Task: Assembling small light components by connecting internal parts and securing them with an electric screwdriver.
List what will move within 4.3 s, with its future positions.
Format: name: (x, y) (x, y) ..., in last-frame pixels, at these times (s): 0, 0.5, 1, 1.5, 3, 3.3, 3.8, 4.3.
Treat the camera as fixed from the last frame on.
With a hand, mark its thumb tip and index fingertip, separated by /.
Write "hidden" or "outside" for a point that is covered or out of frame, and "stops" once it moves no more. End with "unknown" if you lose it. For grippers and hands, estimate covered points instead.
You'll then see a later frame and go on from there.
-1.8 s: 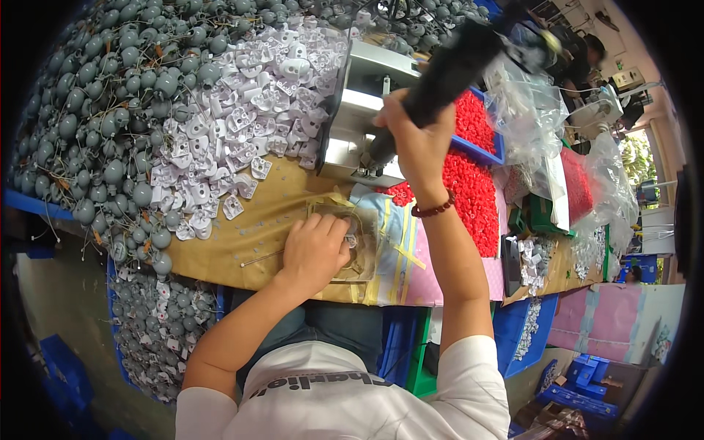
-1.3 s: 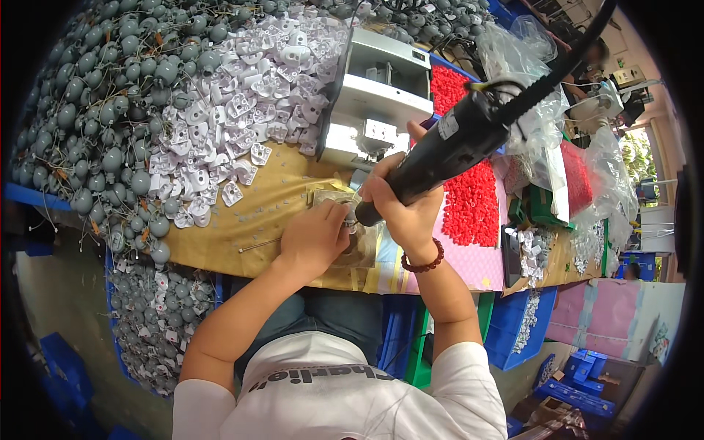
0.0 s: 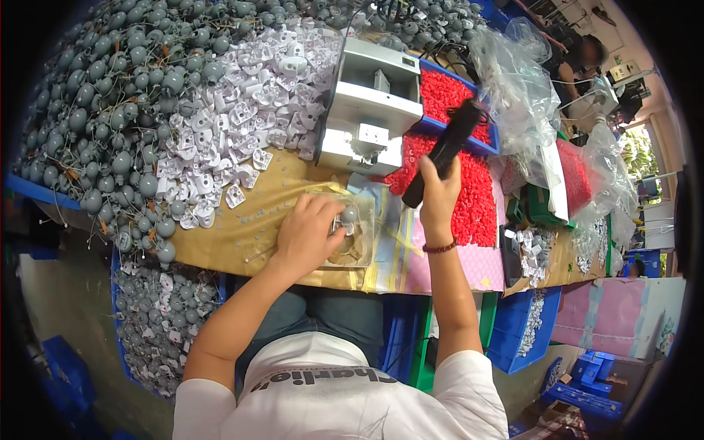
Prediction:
black electric screwdriver: (444, 152) (412, 137) stops
grey ball piece with wire: (349, 216) (349, 217) (62, 317) hidden hidden hidden hidden hidden
small white plastic housing: (339, 224) (339, 227) (73, 319) hidden hidden hidden hidden hidden
left hand: (341, 231)/(340, 210) (340, 233)/(341, 216) (72, 335)/(64, 312) (162, 401)/(156, 399) (338, 237)/(343, 227) (341, 233)/(342, 209) (157, 55)/(153, 51) (158, 8)/(152, 16)
right hand: (422, 161)/(437, 148) (352, 187)/(348, 182) (435, 165)/(427, 158) (447, 172)/(439, 167) (394, 222)/(396, 217) (351, 229)/(353, 226) (345, 242)/(342, 232) (351, 239)/(350, 221)

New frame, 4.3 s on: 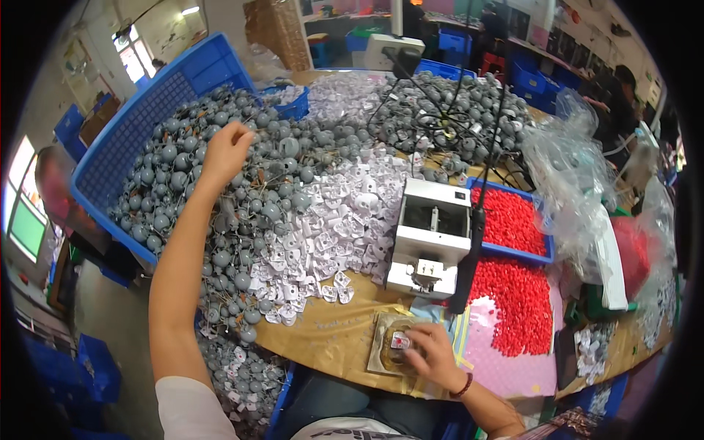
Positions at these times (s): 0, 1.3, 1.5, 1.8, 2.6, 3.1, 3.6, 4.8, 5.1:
grey ball piece with wire: hidden hidden hidden hidden (299, 238) (270, 213) (292, 295) (391, 358) (389, 361)
left hand: (251, 136)/(247, 141) (262, 220)/(264, 215) (262, 236)/(260, 227) (274, 269)/(256, 253) (288, 201)/(295, 212) (262, 163)/(275, 177) (315, 239)/(318, 262) (385, 369)/(388, 358) (385, 368)/(388, 358)
right hand: (409, 351)/(409, 337) (381, 320)/(375, 316) (394, 320)/(388, 315) (401, 323)/(397, 320) (432, 300)/(427, 298) (438, 305)/(433, 302) (422, 332)/(422, 317) (411, 350)/(402, 337) (411, 356)/(401, 341)

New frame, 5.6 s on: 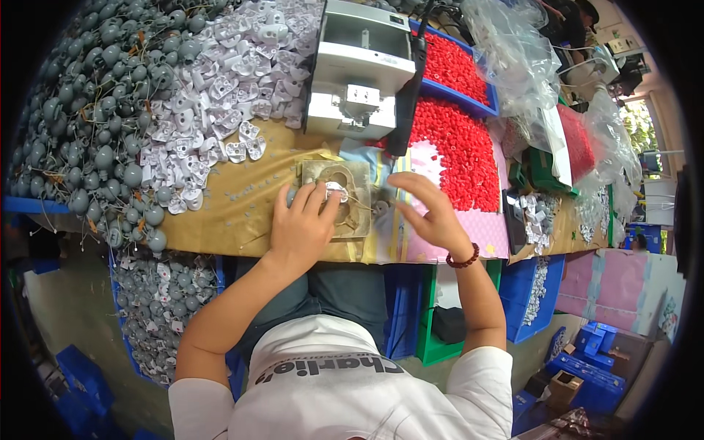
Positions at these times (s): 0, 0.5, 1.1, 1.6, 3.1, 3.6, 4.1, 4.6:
black electric screwdriver: (408, 99) (408, 99) (408, 99) (408, 99) (409, 116) (403, 148) (394, 155) (416, 110)
grey ball piece with wire: (381, 207) (384, 186) (342, 184) (342, 180) hidden hidden hidden (343, 186)
left hand: (324, 222)/(333, 196) (323, 218)/(334, 196) (327, 218)/(330, 200) (332, 206)/(338, 178) (333, 203)/(335, 180) (335, 203)/(332, 186) (335, 202)/(331, 181) (332, 203)/(332, 180)
right hand: (397, 206)/(391, 185) (377, 190)/(388, 172) (344, 195)/(345, 171) (368, 162)/(374, 134) (351, 137)/(376, 78) (341, 167)/(360, 113) (339, 181)/(354, 140) (414, 130)/(438, 115)

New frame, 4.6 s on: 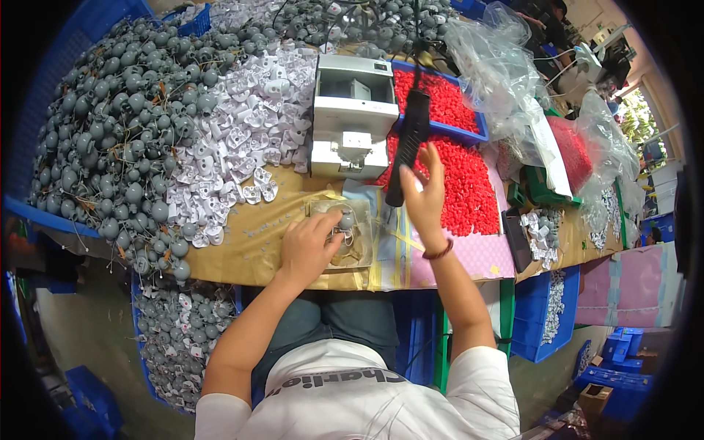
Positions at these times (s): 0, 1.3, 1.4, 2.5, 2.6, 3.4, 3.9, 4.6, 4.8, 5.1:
small white plastic housing: (339, 232) (189, 408) (193, 411) hidden hidden hidden hidden hidden hidden hidden
grey ball piece with wire: (347, 221) (182, 407) (188, 409) hidden hidden hidden hidden hidden hidden hidden
small white plastic housing: hidden hidden hidden hidden hidden hidden hidden (291, 227) (292, 230) (340, 230)
left hand: (338, 236)/(337, 216) (183, 407)/(180, 412) (193, 411)/(190, 416) (230, 425)/(223, 427) (224, 428)/(217, 429) (255, 417)/(247, 415) (222, 309)/(219, 302) (288, 236)/(287, 218) (297, 243)/(292, 227) (342, 244)/(340, 224)
right hand: (405, 165)/(425, 149) (418, 171)/(412, 174) (419, 171)/(413, 174) (433, 188)/(428, 190) (433, 189)/(428, 189) (429, 191)/(425, 181) (423, 199)/(419, 194) (434, 192)/(435, 192) (432, 196)/(433, 195) (374, 221)/(378, 216)

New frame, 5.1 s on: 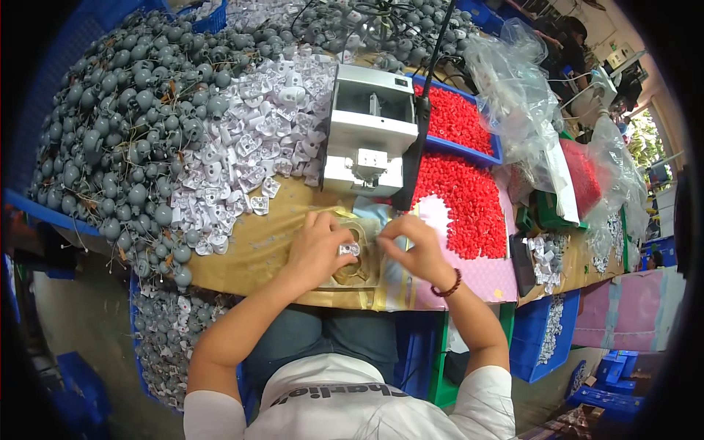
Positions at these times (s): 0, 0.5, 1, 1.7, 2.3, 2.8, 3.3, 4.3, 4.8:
grey ball piece with wire: hidden hidden hidden (248, 69) (338, 269) (318, 253) (327, 285) (389, 246) (391, 234)
left hand: (349, 263)/(348, 242) (272, 185)/(270, 168) (204, 89)/(203, 70) (235, 6)/(240, 7) (353, 258)/(368, 222) (327, 261)/(330, 232) (331, 294)/(333, 271) (335, 270)/(347, 249) (340, 268)/(344, 250)
right hand: (383, 241)/(388, 237) (356, 262)/(353, 253) (391, 244)/(391, 233) (404, 228)/(403, 224) (352, 268)/(330, 240) (367, 236)/(359, 222) (363, 262)/(352, 248) (401, 257)/(394, 240) (386, 243)/(392, 225)

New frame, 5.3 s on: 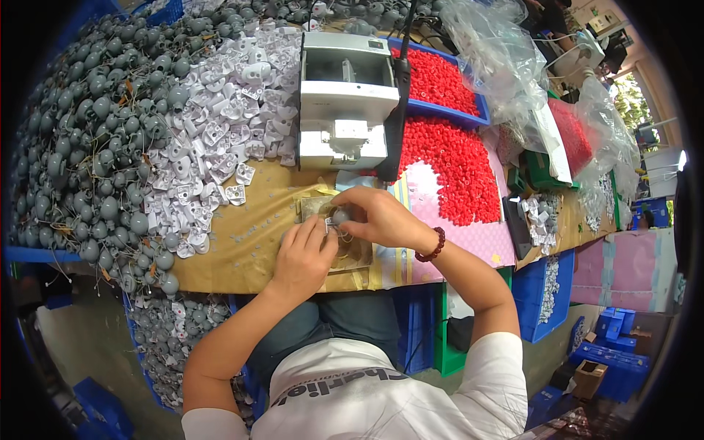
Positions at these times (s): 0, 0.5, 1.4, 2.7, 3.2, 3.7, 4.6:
black electric screwdriver: (396, 121) (396, 121) (460, 109) (406, 187) (398, 167) (400, 126) (411, 135)
grey ball piece with wire: (341, 218) (345, 222) (341, 216) hidden hidden (343, 221) (183, 372)
left hand: (327, 250)/(329, 233) (335, 238)/(335, 216) (335, 237)/(334, 217) (334, 236)/(334, 219) (335, 234)/(330, 212) (336, 239)/(334, 218) (163, 353)/(150, 348)
right hand: (345, 227)/(336, 202) (341, 225)/(341, 190) (405, 113)/(440, 75) (338, 216)/(348, 181) (341, 201)/(352, 168) (376, 188)/(384, 166) (447, 153)/(441, 152)

